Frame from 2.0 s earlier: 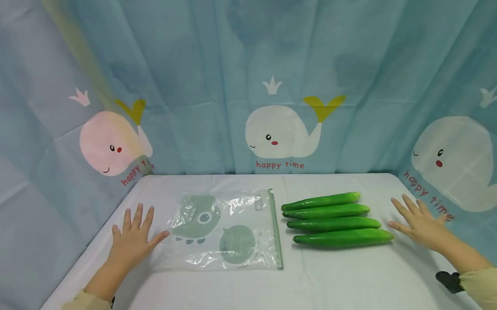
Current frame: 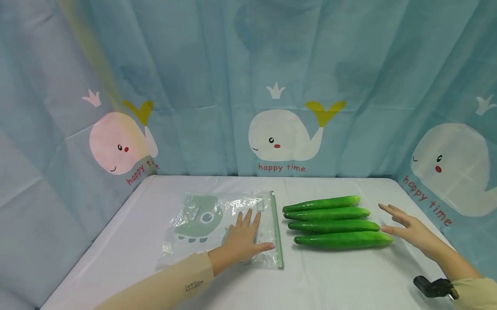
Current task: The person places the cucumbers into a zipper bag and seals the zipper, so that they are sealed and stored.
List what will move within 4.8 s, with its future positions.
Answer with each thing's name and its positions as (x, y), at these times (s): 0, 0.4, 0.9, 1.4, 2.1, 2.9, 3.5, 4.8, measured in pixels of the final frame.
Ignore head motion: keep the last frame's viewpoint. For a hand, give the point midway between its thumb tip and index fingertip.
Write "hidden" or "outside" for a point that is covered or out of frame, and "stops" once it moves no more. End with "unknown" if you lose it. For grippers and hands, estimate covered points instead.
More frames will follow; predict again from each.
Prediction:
clear zipper bag with green dinosaur print: (222, 231) (222, 231) (222, 231) (221, 230) (218, 229) (210, 226) stops
green cucumber: (343, 240) (343, 240) (343, 240) (343, 240) (343, 240) (340, 241) (334, 230) (304, 215)
left hand: (262, 231) (277, 233) (282, 235) (273, 236) (263, 235) (252, 230) (247, 226) (249, 223)
right hand: (379, 217) (372, 225) (363, 232) (361, 235) (359, 240) (364, 244) (356, 232) (322, 212)

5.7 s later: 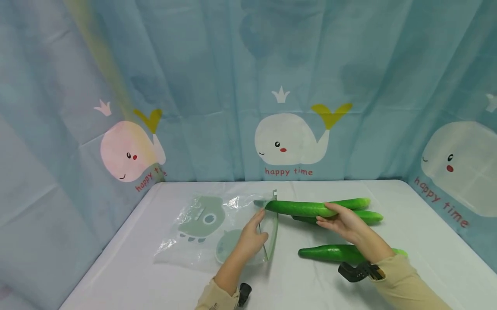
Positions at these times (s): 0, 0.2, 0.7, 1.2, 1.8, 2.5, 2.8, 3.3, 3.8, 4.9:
green cucumber: (298, 208) (296, 208) (291, 206) (285, 206) (275, 203) (270, 204) (265, 203) (257, 202) (251, 202) (241, 202)
right hand: (320, 206) (319, 205) (319, 201) (314, 202) (307, 203) (300, 203) (291, 203) (282, 201) (276, 203) (266, 202)

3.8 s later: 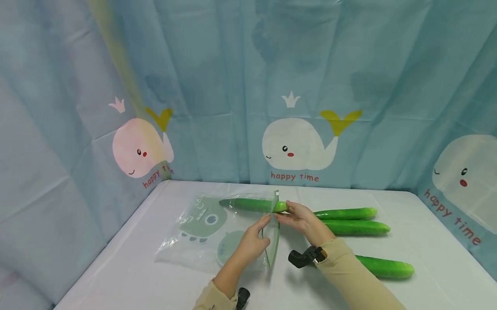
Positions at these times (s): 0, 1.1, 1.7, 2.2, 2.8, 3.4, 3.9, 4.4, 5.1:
green cucumber: (255, 205) (245, 204) (240, 206) stops
left hand: (265, 231) (265, 232) (267, 233) (267, 233) (266, 232) (264, 231) (255, 233) (252, 235) (252, 235)
right hand: (280, 208) (270, 206) (272, 203) (278, 206) (304, 198) (346, 209) (374, 232) (377, 260) (377, 267)

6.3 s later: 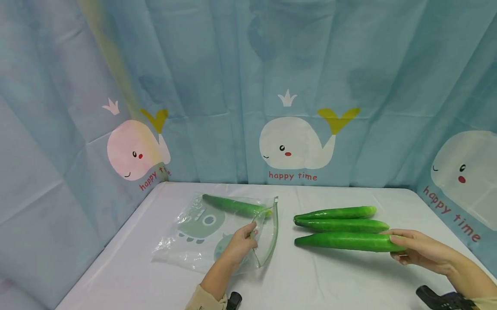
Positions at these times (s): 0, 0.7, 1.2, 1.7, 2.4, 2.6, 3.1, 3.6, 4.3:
green cucumber: (352, 242) (332, 229) (320, 228) (311, 227) (301, 225) (296, 226) (289, 224) (283, 223) (274, 223)
right hand: (384, 239) (365, 226) (350, 226) (337, 223) (327, 223) (323, 224) (314, 223) (306, 224) (298, 223)

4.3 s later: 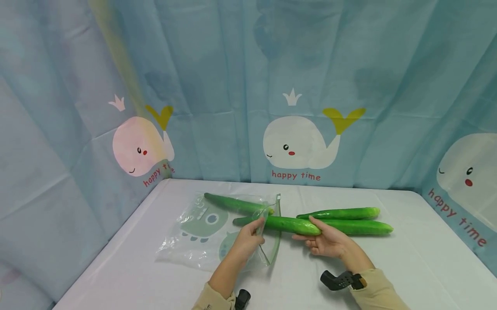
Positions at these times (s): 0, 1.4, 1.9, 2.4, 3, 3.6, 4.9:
green cucumber: (277, 223) (262, 222) (256, 220) (249, 217) (242, 215) (235, 215) (226, 219)
right hand: (301, 223) (283, 224) (278, 227) (273, 223) (269, 227) (263, 228) (284, 227)

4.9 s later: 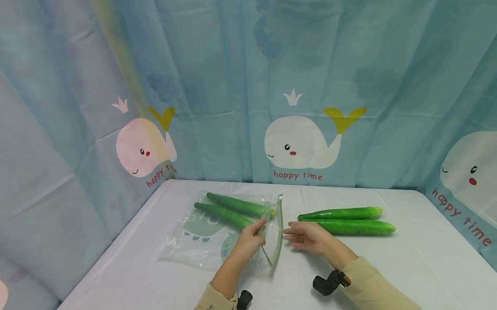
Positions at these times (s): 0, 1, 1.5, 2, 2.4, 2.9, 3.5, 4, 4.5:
green cucumber: (347, 226) (347, 226) (347, 226) (347, 226) (347, 227) (348, 228) (353, 229) (341, 233) (326, 239)
right hand: (285, 227) (338, 216) (357, 225) (368, 227) (369, 228) (373, 226) (380, 225) (375, 230) (358, 235)

